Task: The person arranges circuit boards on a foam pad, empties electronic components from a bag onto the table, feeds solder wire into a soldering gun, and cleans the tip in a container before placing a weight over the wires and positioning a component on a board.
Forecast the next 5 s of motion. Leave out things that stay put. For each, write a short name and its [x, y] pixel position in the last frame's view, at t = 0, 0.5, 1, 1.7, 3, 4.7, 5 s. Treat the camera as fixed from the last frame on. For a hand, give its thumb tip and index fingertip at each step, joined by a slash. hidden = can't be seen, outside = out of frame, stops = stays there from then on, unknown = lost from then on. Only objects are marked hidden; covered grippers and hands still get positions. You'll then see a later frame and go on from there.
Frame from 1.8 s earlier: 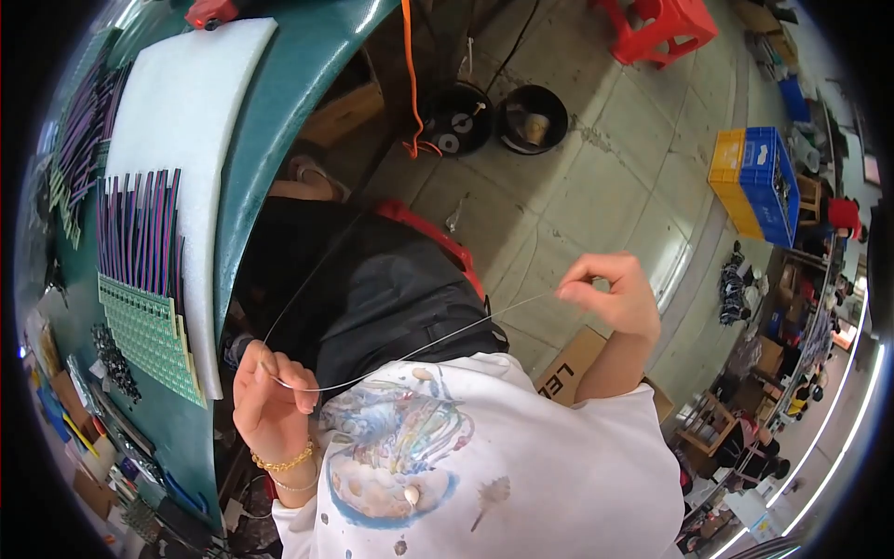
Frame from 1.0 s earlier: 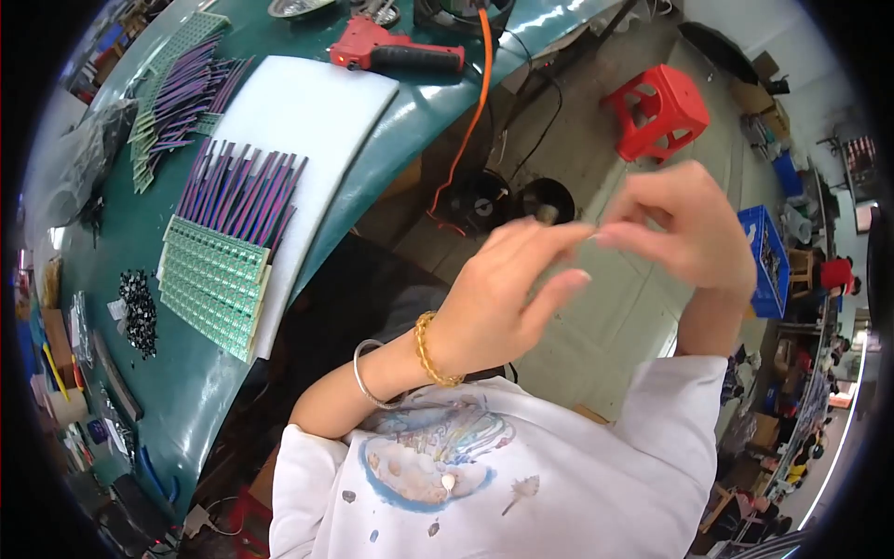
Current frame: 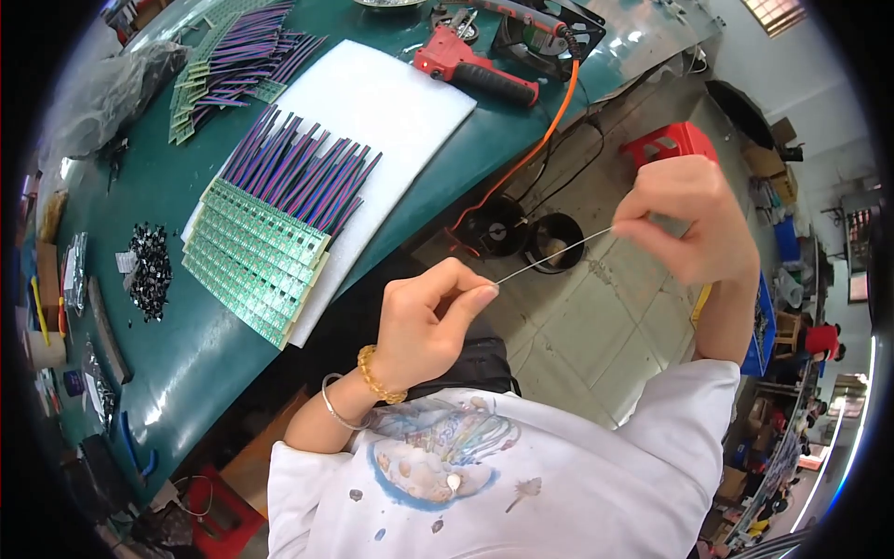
thin silver solder wire: [553, 254] [512, 236] [404, 283] [359, 240] [352, 224] hidden hidden
red soldering gun: [450, 56] [450, 56] [450, 56] [450, 56] [448, 50] hidden [480, 56]
left hand: [490, 291]/[483, 294] [422, 317]/[414, 328] [382, 314]/[376, 317] [346, 315]/[347, 319] [319, 303]/[322, 306] unknown
right hand: [628, 227]/[635, 224] [665, 96]/[667, 103] [445, 254]/[421, 226] outside [469, 84]/[482, 49] unknown

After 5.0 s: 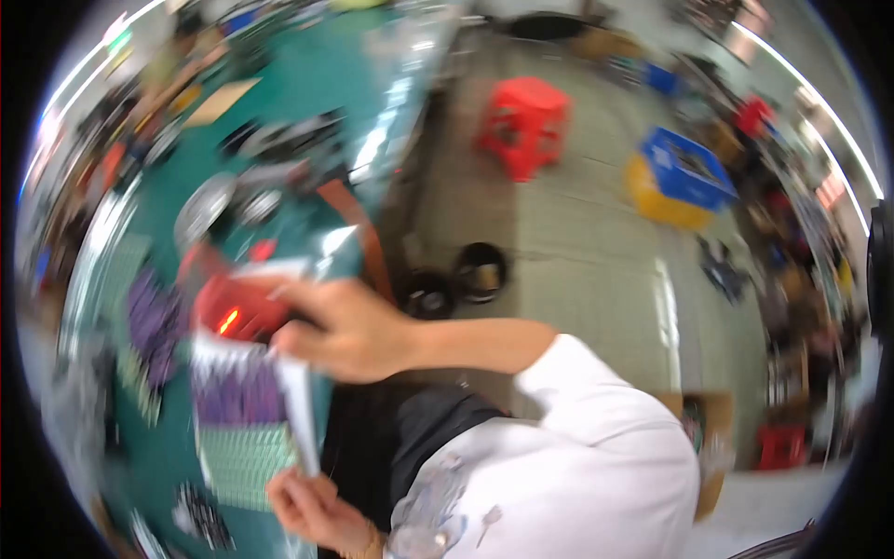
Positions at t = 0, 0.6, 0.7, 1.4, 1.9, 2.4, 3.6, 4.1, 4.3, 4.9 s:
thin silver solder wire: hidden [292, 402] [293, 396] [265, 398] [269, 372] [289, 372] [315, 395] [318, 401] [318, 401] hidden
red soldering gun: [237, 305] [205, 321] [207, 322] [206, 330] [209, 315] [223, 324] [251, 359] [251, 365] [251, 364] [316, 332]
left hand: [290, 477]/[293, 472] [314, 477]/[308, 466] [316, 470]/[310, 459] [287, 441]/[285, 430] [275, 402]/[288, 403] [283, 392]/[298, 392] [315, 400]/[327, 401] [323, 410]/[332, 405] [323, 409]/[332, 405] [377, 382]/[347, 365]
right hand: [272, 347]/[247, 275] [245, 361]/[229, 275] [248, 363]/[230, 277] [251, 366]/[225, 275] [261, 355]/[230, 257] [278, 362]/[238, 266] [309, 391]/[260, 306] [309, 397]/[262, 312] [308, 396]/[262, 311] [397, 354]/[293, 316]

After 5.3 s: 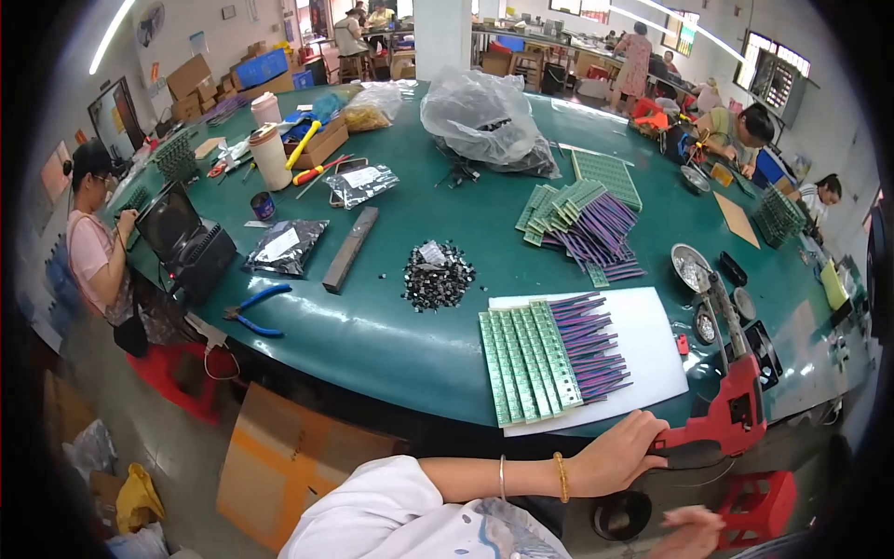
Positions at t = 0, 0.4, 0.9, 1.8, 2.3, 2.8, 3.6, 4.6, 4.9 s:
red soldering gun: [733, 412] [745, 450] [742, 294] [728, 293] [739, 300] [739, 338] [714, 402] [712, 363] [722, 368]
metal bowl of solder scraps: [691, 268] [691, 268] [691, 268] [691, 268] [691, 268] [652, 257] [641, 272] stops
left hand: [660, 464]/[667, 431] [650, 503]/[673, 458] [432, 350]/[440, 352] [608, 289]/[608, 286] [677, 265]/[671, 273] [633, 242]/[624, 247] [619, 252]/[607, 259] stops
right hand: [708, 514]/[699, 483] [718, 464]/[719, 425] [728, 305]/[722, 320] [717, 298]/[713, 313] [724, 306]/[718, 326] [742, 351]/[711, 343] [679, 418]/[690, 395] [717, 386]/[676, 374] [725, 388]/[686, 376]

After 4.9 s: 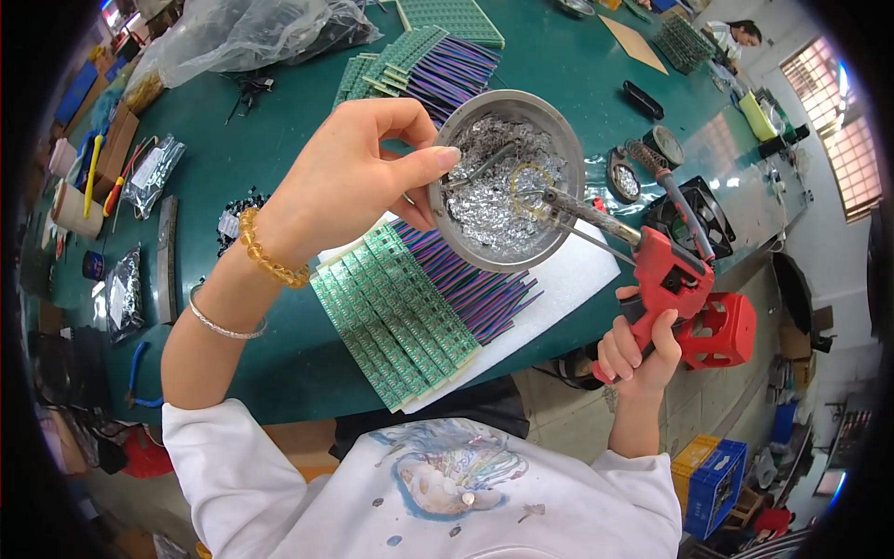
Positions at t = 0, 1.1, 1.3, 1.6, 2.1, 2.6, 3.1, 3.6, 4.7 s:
red soldering gun: [670, 277] [642, 269] [651, 270] [664, 303] [668, 337] [667, 329] [672, 330] [679, 301] [698, 334]
metal bowl of solder scraps: [506, 180] [508, 209] [501, 209] [506, 204] [502, 202] [505, 208] [508, 202] [529, 196] [580, 108]
left hand: [456, 156]/[437, 169] [470, 186]/[448, 194] [464, 188]/[442, 193] [460, 172]/[441, 186] [454, 168]/[439, 184] [458, 170]/[443, 187] [461, 164]/[445, 182] [480, 159]/[464, 176] [555, 102]/[554, 110]
right hand: [678, 305]/[618, 289] [655, 298]/[597, 294] [664, 300]/[603, 292] [659, 348]/[611, 309] [647, 385]/[617, 326] [649, 377]/[615, 334] [660, 379]/[623, 328] [694, 329]/[644, 317] [695, 369]/[656, 321]

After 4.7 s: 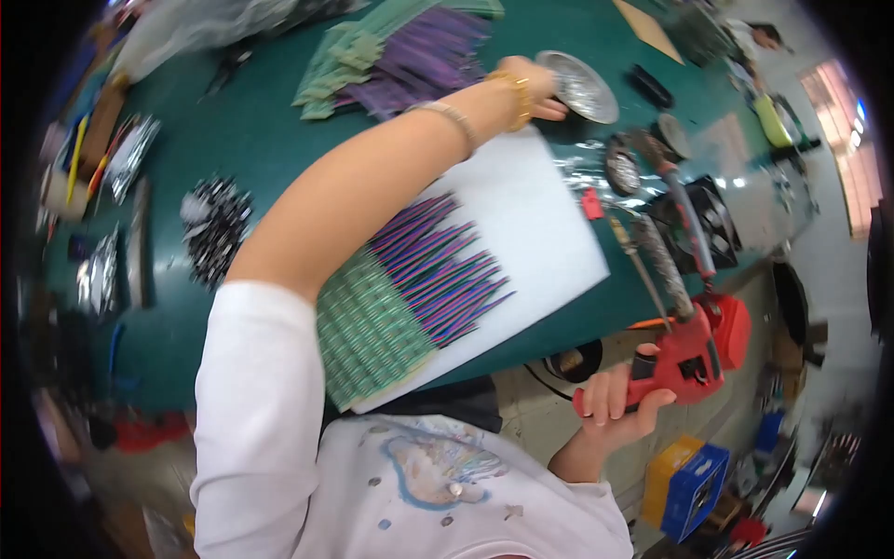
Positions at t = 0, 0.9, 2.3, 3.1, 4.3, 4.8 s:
red soldering gun: [687, 361] [565, 346] [667, 389] [537, 366] [406, 331] [425, 316]
dark gray metal bar weight: [140, 242] [123, 239] [423, 260] [315, 214] stops
small black electronic component: hidden hidden hidden [212, 287] [333, 383] [339, 373]
left hand: [549, 78]/[549, 87] [128, 249]/[119, 243] [409, 268]/[433, 260] [202, 291]/[201, 285] [320, 386]/[316, 367] [314, 392]/[309, 367]
right hand: [678, 400]/[642, 339] [518, 398]/[528, 298] [634, 411]/[639, 345] [483, 414]/[499, 306] [338, 377]/[339, 369] [350, 374]/[386, 299]

